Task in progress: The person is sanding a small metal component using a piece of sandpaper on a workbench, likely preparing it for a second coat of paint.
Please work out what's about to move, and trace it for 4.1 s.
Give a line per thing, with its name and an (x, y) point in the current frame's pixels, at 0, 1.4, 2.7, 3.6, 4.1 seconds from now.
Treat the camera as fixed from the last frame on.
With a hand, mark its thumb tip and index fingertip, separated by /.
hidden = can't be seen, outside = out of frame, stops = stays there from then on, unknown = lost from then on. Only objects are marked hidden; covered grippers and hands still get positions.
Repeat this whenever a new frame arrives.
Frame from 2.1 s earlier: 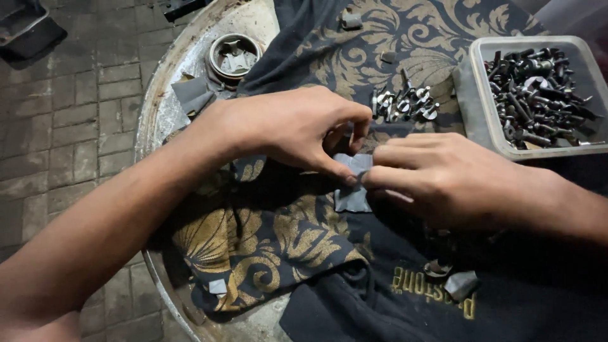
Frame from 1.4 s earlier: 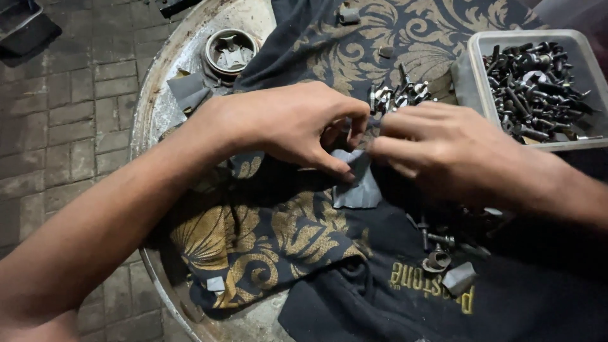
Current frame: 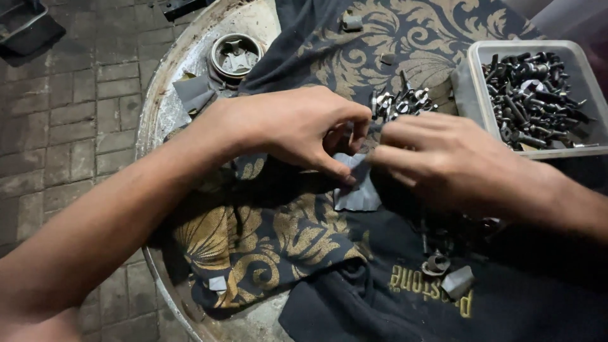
small metal bolt: (369, 158) (366, 164) (364, 166) (367, 154) (363, 169)
right hand: (385, 164)/(375, 159) (383, 174)/(371, 167) (395, 174)/(369, 165) (388, 167)/(365, 151) (387, 173)/(375, 168)

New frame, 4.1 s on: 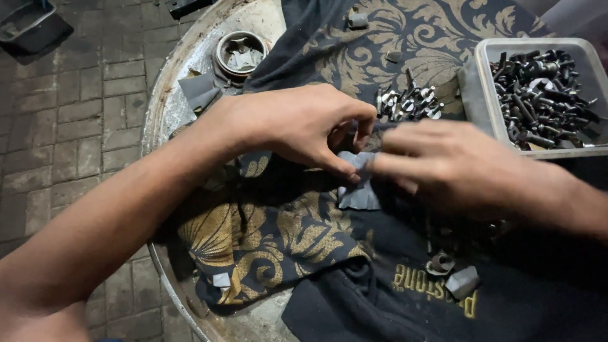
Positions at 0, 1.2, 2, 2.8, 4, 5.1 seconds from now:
small metal bolt: (368, 167) (368, 159) (365, 177) stops
right hand: (392, 172)/(380, 166) (404, 169)/(377, 157) (395, 185)/(371, 178) (393, 190)/(375, 185) (395, 181)/(365, 174) (392, 185)/(371, 180)

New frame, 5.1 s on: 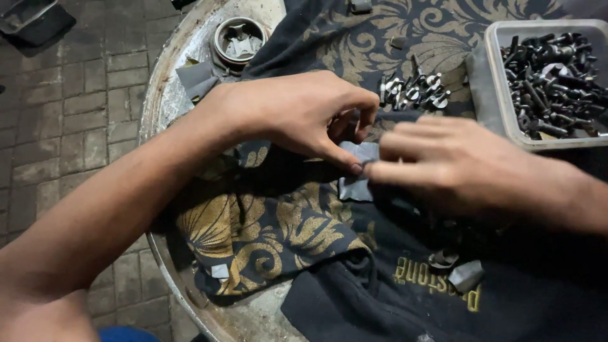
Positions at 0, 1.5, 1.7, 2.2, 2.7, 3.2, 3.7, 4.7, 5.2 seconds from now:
small metal bolt: (366, 169) (364, 174) (368, 151) (364, 166) (368, 155) (365, 165) (369, 153) (372, 153) (376, 156)
right hand: (394, 177)/(372, 171) (396, 183)/(375, 177) (398, 156)/(379, 150) (394, 174)/(378, 168) (397, 159)/(381, 154) (395, 173)/(377, 168) (399, 161)/(379, 152) (393, 164)/(377, 152) (385, 165)/(385, 154)

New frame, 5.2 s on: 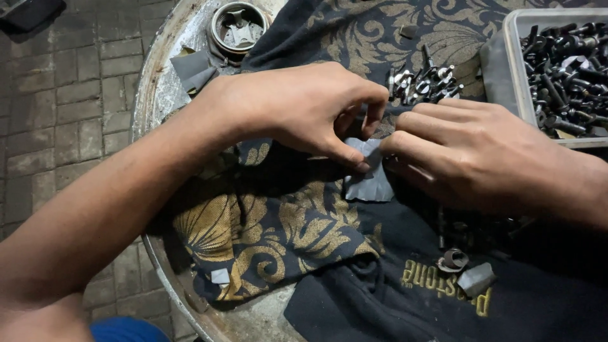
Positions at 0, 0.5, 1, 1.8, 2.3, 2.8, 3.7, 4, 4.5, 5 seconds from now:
small metal bolt: (385, 155) (385, 154) hidden hidden hidden hidden (379, 157) (378, 156) (374, 160) (386, 139)
right hand: (395, 164)/(394, 152) (394, 161)/(397, 148) (391, 163)/(397, 151) (392, 161)/(399, 150) (394, 159)/(400, 151) (392, 159)/(401, 150) (386, 172)/(389, 161) (387, 171)/(381, 159) (394, 170)/(386, 164) (402, 152)/(395, 137)

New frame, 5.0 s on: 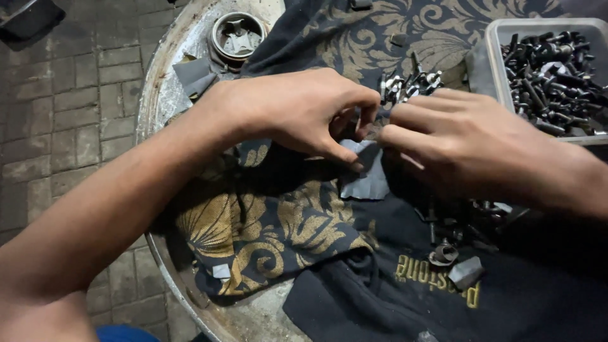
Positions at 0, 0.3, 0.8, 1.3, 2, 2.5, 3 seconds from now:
small metal bolt: (380, 141) hidden hidden hidden (373, 155) (375, 141) (374, 153)
right hand: (396, 153)/(389, 138) (385, 158)/(374, 143) (387, 169)/(392, 161) (389, 162)/(396, 156) (391, 172)/(383, 159) (390, 155)/(389, 145) (391, 168)/(388, 159)

